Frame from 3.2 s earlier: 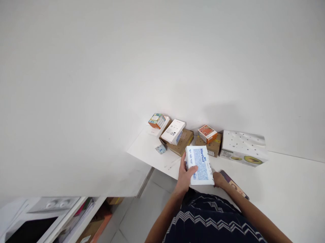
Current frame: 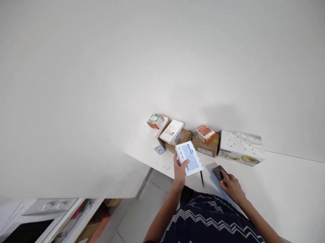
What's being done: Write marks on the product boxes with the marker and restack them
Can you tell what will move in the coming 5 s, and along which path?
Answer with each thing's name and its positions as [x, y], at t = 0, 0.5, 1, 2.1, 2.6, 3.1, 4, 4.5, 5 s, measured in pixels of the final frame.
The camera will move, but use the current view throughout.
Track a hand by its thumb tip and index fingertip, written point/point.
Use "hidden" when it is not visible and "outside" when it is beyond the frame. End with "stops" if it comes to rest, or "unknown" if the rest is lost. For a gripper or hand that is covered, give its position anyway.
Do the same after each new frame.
white and blue product box: [189, 158] [197, 161] [213, 164] [244, 138] stops
smartphone with picture case: [223, 178] [225, 184] [234, 185] stops
orange product box: [206, 134] [206, 134] [206, 134] [205, 132] [200, 145] [199, 156] [205, 156] [207, 153] [209, 155]
left hand: [188, 159]/[177, 152] [195, 162]/[186, 153] [205, 163]/[197, 154] [209, 142]/[203, 128] [197, 146]/[195, 143] [185, 148]/[197, 150] [188, 149]/[187, 142] [192, 152]/[195, 148] [194, 156]/[197, 154]
right hand: [222, 180]/[221, 171] [218, 174]/[216, 170] [221, 172]/[216, 168] [223, 166]/[223, 166] [219, 165]/[220, 165] [212, 165]/[209, 152] [222, 163]/[216, 155] [218, 166]/[217, 152] [221, 165]/[218, 152]

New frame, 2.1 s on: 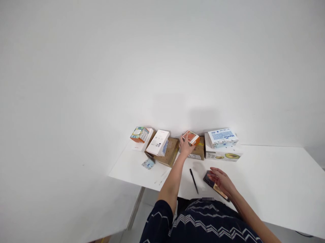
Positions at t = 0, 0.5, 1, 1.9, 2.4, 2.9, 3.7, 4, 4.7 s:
orange product box: [190, 138] [187, 152] [187, 165] [192, 163] [193, 160] [196, 161] [193, 164] [194, 166] [185, 161]
left hand: [196, 147]/[188, 134] [184, 153]/[183, 150] [172, 159]/[185, 158] [175, 160]/[174, 152] [180, 162]/[183, 156] [182, 165]/[185, 163] [187, 170]/[180, 157] [189, 171]/[180, 157] [183, 166]/[174, 157]
right hand: [211, 169]/[212, 168] [208, 168]/[208, 168] [199, 171]/[196, 158] [208, 167]/[202, 160] [205, 170]/[203, 157] [207, 169]/[204, 156] [205, 167]/[199, 159] [202, 170]/[198, 161] [212, 184]/[211, 172]

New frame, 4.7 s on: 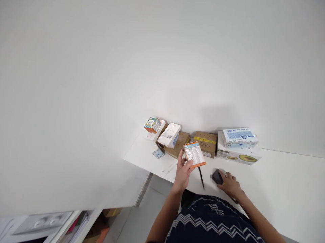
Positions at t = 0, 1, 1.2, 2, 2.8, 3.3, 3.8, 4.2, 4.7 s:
black marker pen: [201, 178] [200, 173] [200, 176] [237, 165] [217, 178] [218, 176] [205, 170] [207, 181] [207, 181]
orange product box: [194, 155] [189, 152] [188, 152] [195, 154] [199, 158] [200, 158] [189, 153] stops
left hand: [192, 159]/[184, 149] [187, 157]/[179, 149] [187, 156]/[178, 148] [192, 159]/[184, 149] [199, 164]/[188, 150] [198, 165]/[188, 150] [188, 158]/[178, 148] stops
right hand: [220, 182]/[219, 171] [200, 181]/[200, 177] [200, 179]/[202, 181] [219, 159]/[216, 155] [204, 165]/[202, 167] [204, 164]/[202, 166] [203, 174]/[207, 177] [213, 179]/[215, 176] [223, 187]/[221, 175]

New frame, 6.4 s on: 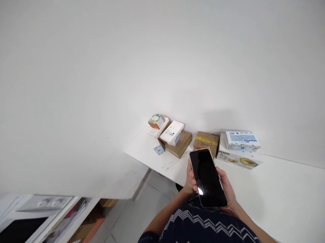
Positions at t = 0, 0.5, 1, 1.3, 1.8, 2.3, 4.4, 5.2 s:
smartphone with picture case: [208, 178] [208, 176] [212, 175] [224, 177] [225, 183] [227, 187] stops
orange product box: hidden hidden [192, 155] [186, 152] [192, 156] [211, 167] [248, 131] [249, 130]
cardboard box with yellow tape: [206, 142] [206, 142] [206, 142] [206, 142] [206, 142] [206, 142] [198, 149] [204, 147]
right hand: [210, 167]/[194, 166] [211, 165]/[194, 165] [216, 165]/[200, 164] [220, 172]/[219, 165] [223, 186]/[224, 177] [214, 175]/[220, 158] [239, 141]/[262, 134] [220, 153]/[215, 147]

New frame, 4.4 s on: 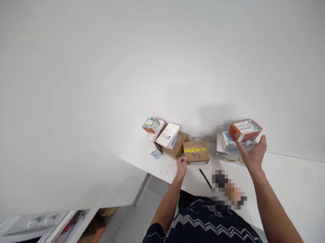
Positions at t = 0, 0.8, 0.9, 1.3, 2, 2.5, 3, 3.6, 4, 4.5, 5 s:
cardboard box with yellow tape: [196, 152] [201, 152] [202, 153] [202, 156] [200, 154] [195, 157] [196, 153] [195, 156] [196, 161] [198, 159] [195, 156]
left hand: [185, 154]/[185, 155] [184, 161]/[182, 163] [184, 161]/[182, 158] [181, 162]/[181, 152] [174, 157]/[180, 151] [168, 155]/[178, 154] [168, 156]/[178, 154] [169, 157]/[178, 155] [167, 156]/[178, 156] [165, 156]/[178, 156] [169, 157]/[178, 152]
right hand: [237, 141]/[259, 133] [219, 155]/[212, 148] [219, 156]/[211, 150] [216, 159]/[208, 154] [220, 157]/[208, 154] [221, 157]/[207, 155] [221, 157]/[207, 156] [222, 157]/[208, 155] [223, 157]/[209, 155] stops

